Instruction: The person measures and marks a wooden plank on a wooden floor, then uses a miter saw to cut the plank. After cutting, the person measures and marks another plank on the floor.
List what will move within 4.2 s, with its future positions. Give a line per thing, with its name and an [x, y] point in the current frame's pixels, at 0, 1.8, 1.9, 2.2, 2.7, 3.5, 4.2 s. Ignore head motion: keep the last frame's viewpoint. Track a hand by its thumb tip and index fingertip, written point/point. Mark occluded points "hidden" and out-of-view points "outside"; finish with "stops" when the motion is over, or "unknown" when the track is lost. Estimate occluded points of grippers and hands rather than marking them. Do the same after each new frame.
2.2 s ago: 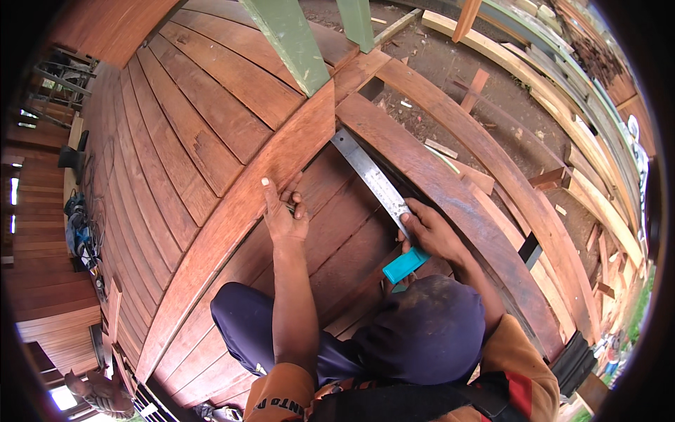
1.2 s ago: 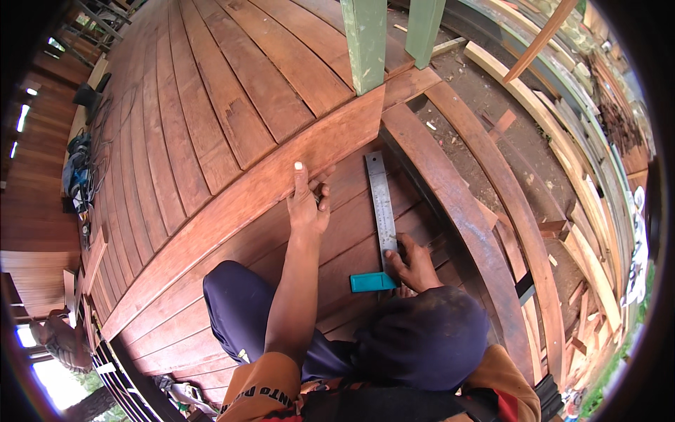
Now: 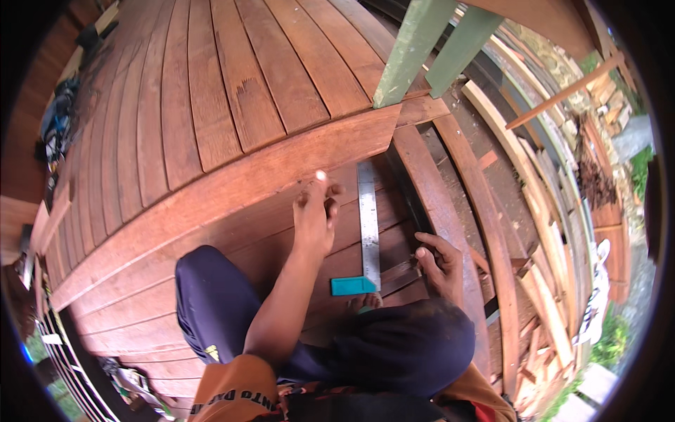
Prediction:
steel try square with teal handle: [369, 225] [360, 229] [360, 229] [363, 210] [337, 187] [318, 176] [318, 179]
left hand: [318, 171]/[330, 177] [358, 210]/[341, 198] [362, 212]/[343, 198] [372, 221]/[353, 204] [338, 203]/[346, 167] [291, 198]/[312, 169] [292, 202]/[310, 173]
right hand: [420, 249]/[418, 236] [359, 270]/[378, 261] [356, 272]/[377, 262] [340, 271]/[345, 262] [374, 187]/[355, 187] [367, 157]/[355, 162] [365, 160]/[355, 166]

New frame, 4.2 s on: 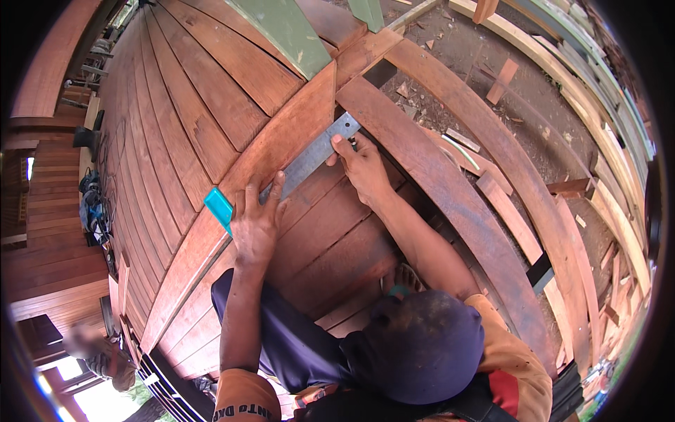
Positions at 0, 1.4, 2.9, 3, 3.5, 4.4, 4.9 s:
right hand: [333, 136]/[328, 145] [316, 122]/[305, 91] [323, 131]/[297, 86] stops

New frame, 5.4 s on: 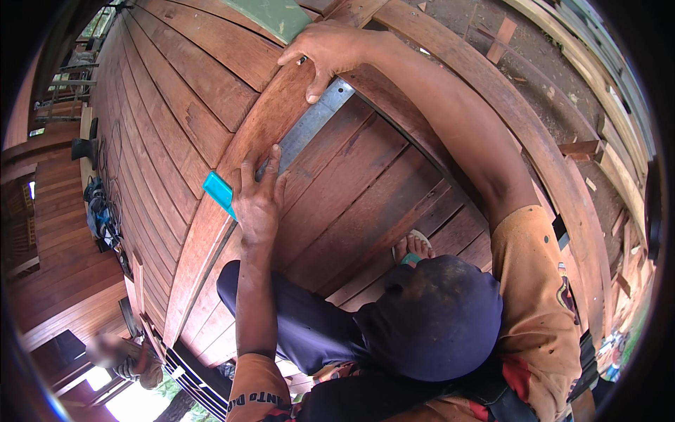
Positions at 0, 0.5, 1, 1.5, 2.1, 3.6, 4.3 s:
steel try square with teal handle: [291, 145] [294, 145] [295, 146] [212, 189] [287, 126] [317, 78] [323, 83]
left hand: [283, 178]/[277, 147] [282, 178]/[277, 147] [292, 174]/[283, 146] [240, 216]/[232, 190] [296, 120]/[304, 123] [267, 47]/[238, 54] [272, 54]/[244, 58]
right hand: [319, 98]/[284, 58] [320, 101]/[288, 62] outside/[324, 20] [362, 163]/[356, 158] [352, 187]/[358, 201] [367, 146]/[362, 111] [381, 101]/[378, 81]

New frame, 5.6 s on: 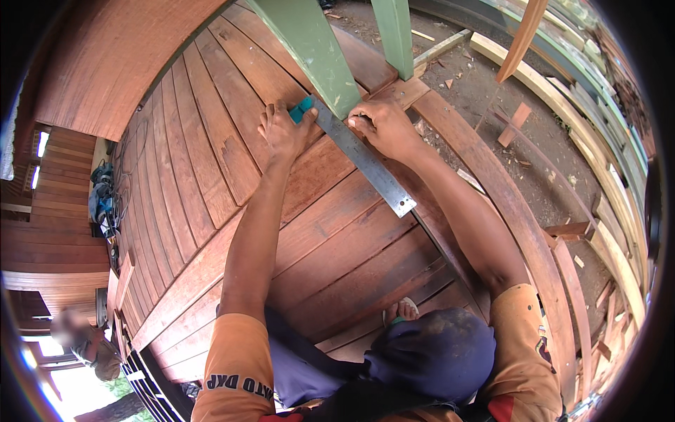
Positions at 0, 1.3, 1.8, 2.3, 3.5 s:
steel try square with teal handle: [356, 152] [356, 147] [311, 151] [410, 259] [372, 258]
left hand: [316, 112]/[291, 107] [317, 112]/[287, 103] [262, 142]/[261, 134] [373, 328]/[371, 325] [367, 310]/[365, 292]
right hand: [350, 120]/[353, 117] [354, 125]/[356, 121] [469, 140]/[455, 134] [425, 244]/[411, 211] [376, 261]/[370, 229]

